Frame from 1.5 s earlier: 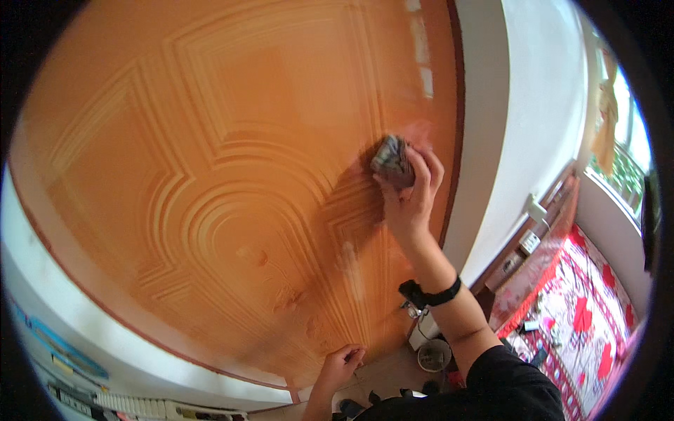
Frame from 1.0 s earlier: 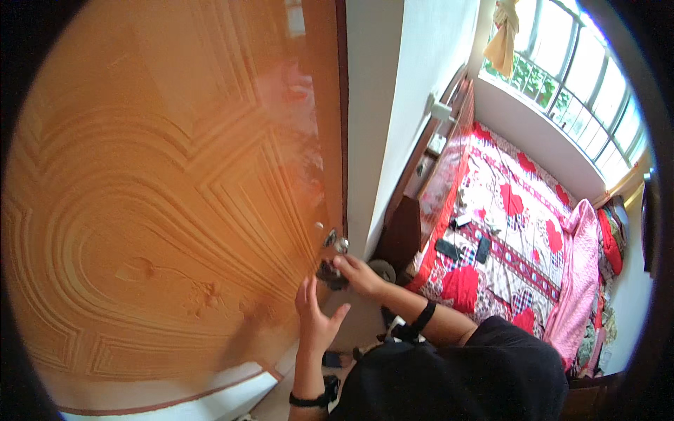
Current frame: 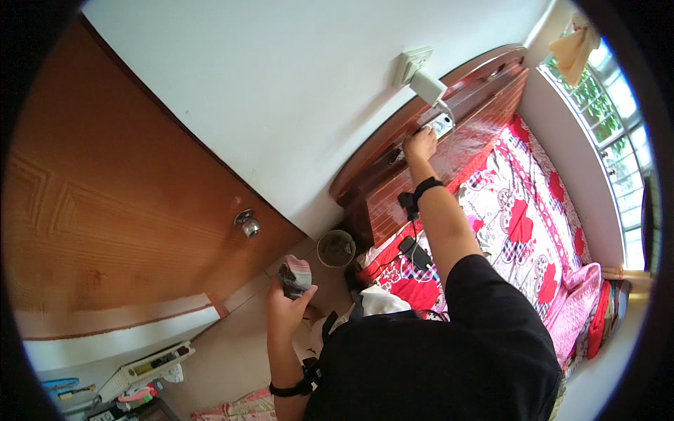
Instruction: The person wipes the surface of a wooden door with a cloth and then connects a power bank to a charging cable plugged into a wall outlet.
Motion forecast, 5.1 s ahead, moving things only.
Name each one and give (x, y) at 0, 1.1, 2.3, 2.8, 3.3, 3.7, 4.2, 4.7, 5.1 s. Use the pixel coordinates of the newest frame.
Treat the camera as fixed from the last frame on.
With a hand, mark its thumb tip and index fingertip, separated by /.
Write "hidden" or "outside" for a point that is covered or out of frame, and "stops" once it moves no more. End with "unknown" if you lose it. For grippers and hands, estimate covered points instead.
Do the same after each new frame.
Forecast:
striped grey cloth: (295, 277) (396, 195) (416, 156) (415, 155) (428, 171) (389, 217) (329, 245) (273, 298) (262, 323)
white power bank with cartoon print: (439, 126) (424, 136) (416, 141) (418, 140) (431, 149) (416, 184) (348, 217) (281, 291) (284, 320)
left hand: (315, 288)/(295, 269) (409, 214)/(398, 192) (430, 169)/(417, 160) (429, 170)/(419, 160) (440, 187)/(430, 166) (404, 242)/(395, 214) (353, 269)/(336, 239) (285, 322)/(285, 293) (281, 347)/(272, 318)
right hand: (422, 131)/(431, 125) (407, 152)/(418, 142) (417, 139)/(433, 131) (424, 132)/(433, 128) (446, 143)/(447, 139) (420, 170)/(411, 166) (355, 198)/(356, 176) (295, 244)/(263, 262) (303, 268)/(269, 279)

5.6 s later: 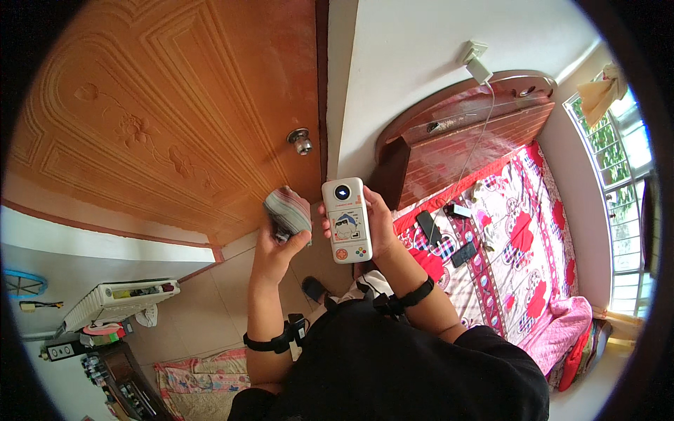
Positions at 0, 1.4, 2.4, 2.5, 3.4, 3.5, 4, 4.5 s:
striped grey cloth: (288, 213) (260, 216) (248, 226) (248, 233) (259, 239) (263, 237) (264, 237) (290, 244)
white power bank with cartoon print: (347, 220) (303, 249) (313, 268) (316, 273) (320, 276) (322, 275) (318, 270) (315, 284)
left hand: (307, 230)/(292, 199) (272, 218)/(276, 204) (267, 230)/(258, 220) (270, 241)/(259, 224) (283, 250)/(272, 228) (286, 244)/(274, 228) (287, 243)/(272, 229) (314, 251)/(294, 222)
right hand: (363, 185)/(327, 190) (296, 234)/(288, 216) (315, 247)/(281, 240) (319, 256)/(284, 246) (328, 230)/(290, 249) (331, 232)/(292, 249) (334, 228)/(295, 239) (316, 240)/(293, 237)

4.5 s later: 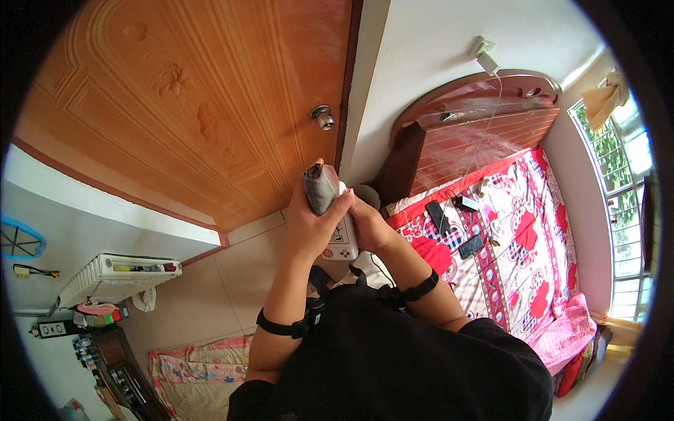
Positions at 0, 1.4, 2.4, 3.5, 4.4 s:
striped grey cloth: (321, 187) (278, 176) (298, 174) (306, 190) (338, 158)
white power bank with cartoon print: (341, 234) (335, 221) (340, 218) (360, 222) (388, 189)
left hand: (347, 190)/(326, 169) (286, 167)/(295, 170) (326, 182)/(311, 168) (338, 197)/(325, 185) (363, 162)/(349, 159)
right hand: (344, 190)/(320, 190) (339, 193)/(323, 189) (358, 173)/(322, 188) (370, 183)/(333, 202) (388, 156)/(362, 176)

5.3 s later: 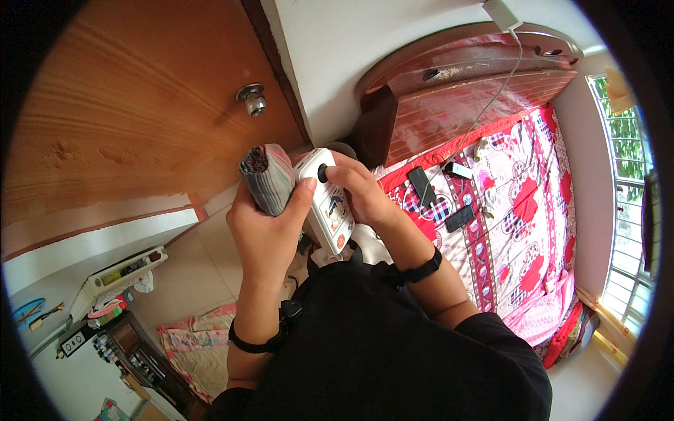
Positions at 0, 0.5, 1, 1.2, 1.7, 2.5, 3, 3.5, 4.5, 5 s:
striped grey cloth: (268, 179) (267, 174) (260, 173) (259, 176) (246, 175) (253, 178) (261, 175) (271, 171) (271, 170) (259, 166)
white power bank with cartoon print: (327, 202) (331, 198) (327, 199) (327, 201) (318, 203) (334, 215) (338, 214) (344, 212) (341, 208) (329, 208)
left hand: (307, 180)/(282, 169) (309, 177)/(279, 157) (304, 175)/(276, 156) (305, 177)/(276, 156) (289, 176)/(263, 157) (300, 180)/(275, 162) (308, 178)/(285, 158) (313, 179)/(293, 162) (321, 181)/(295, 157) (305, 171)/(281, 150)
right hand: (327, 169)/(305, 168) (324, 157)/(309, 163) (317, 161)/(307, 161) (318, 162)/(307, 162) (324, 187)/(303, 145) (330, 189)/(314, 164) (332, 182)/(321, 168) (334, 182)/(331, 174) (336, 163)/(325, 168) (343, 155)/(315, 157)

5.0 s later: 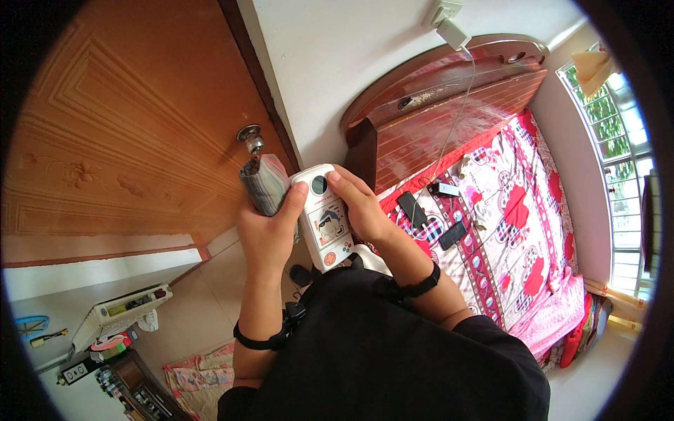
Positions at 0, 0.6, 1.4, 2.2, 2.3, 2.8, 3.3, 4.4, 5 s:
striped grey cloth: (264, 184) (247, 179) (241, 184) (236, 190) (237, 190) (242, 186) (241, 187) (248, 187) (242, 185)
white power bank with cartoon print: (323, 217) (308, 207) (290, 201) (290, 207) (291, 207) (293, 215) stops
left hand: (301, 185)/(281, 172) (284, 176)/(273, 168) (275, 178)/(261, 170) (276, 185)/(257, 170) (277, 187)/(260, 171) (280, 184)/(268, 173) (280, 187)/(268, 173) (283, 188)/(273, 175) (281, 185)/(266, 172)
right hand: (331, 173)/(309, 178) (308, 174)/(310, 156) (302, 190)/(299, 190) (299, 209)/(296, 194) (299, 209)/(297, 195) (307, 202)/(298, 193) (308, 204)/(298, 196) (306, 212)/(301, 200) (310, 219)/(304, 206)

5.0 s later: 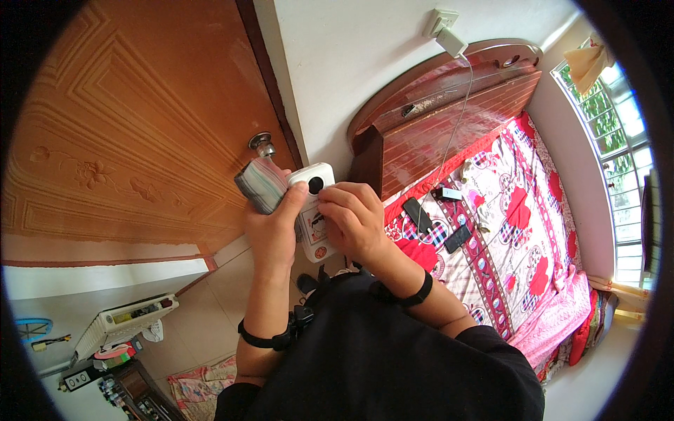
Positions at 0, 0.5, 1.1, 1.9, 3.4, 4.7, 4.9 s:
striped grey cloth: (262, 184) (260, 188) (267, 189) (282, 202) (240, 193) (266, 202) (260, 191)
white power bank with cartoon print: (313, 213) (314, 208) (317, 210) (331, 204) (306, 224) (316, 203) (316, 208)
left hand: (300, 183)/(284, 172) (299, 183)/(283, 172) (304, 186)/(287, 174) (325, 198)/(298, 177) (281, 189)/(273, 180) (310, 199)/(282, 173) (297, 188)/(281, 172)
right hand: (327, 216)/(323, 202) (326, 222)/(323, 208) (325, 220)/(325, 210) (336, 189)/(323, 176) (308, 206)/(298, 184) (321, 204)/(312, 177) (319, 200)/(318, 179)

